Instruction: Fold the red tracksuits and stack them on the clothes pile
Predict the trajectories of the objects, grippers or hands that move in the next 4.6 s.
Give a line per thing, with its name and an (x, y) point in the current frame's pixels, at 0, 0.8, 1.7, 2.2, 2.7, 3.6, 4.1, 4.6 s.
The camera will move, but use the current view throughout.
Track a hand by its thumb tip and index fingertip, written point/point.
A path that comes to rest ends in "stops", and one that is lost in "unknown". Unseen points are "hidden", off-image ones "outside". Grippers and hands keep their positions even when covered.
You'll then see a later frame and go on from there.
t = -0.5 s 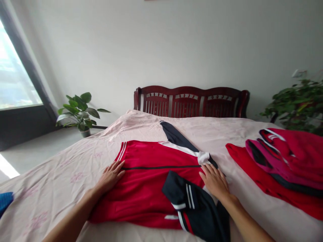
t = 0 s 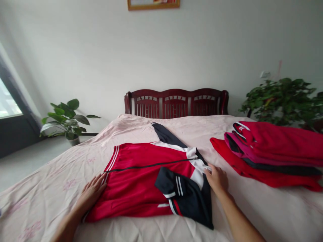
red tracksuit jacket with navy sleeves: (154, 177) (154, 177) (154, 175) (154, 175) (156, 175) (154, 165) stops
right hand: (207, 168)/(208, 164) (211, 170)/(215, 164) (204, 178)/(201, 181) (191, 184)/(193, 185) (197, 178)/(192, 174) (181, 153)/(181, 156) (189, 170)/(186, 165) (189, 171)/(186, 166)

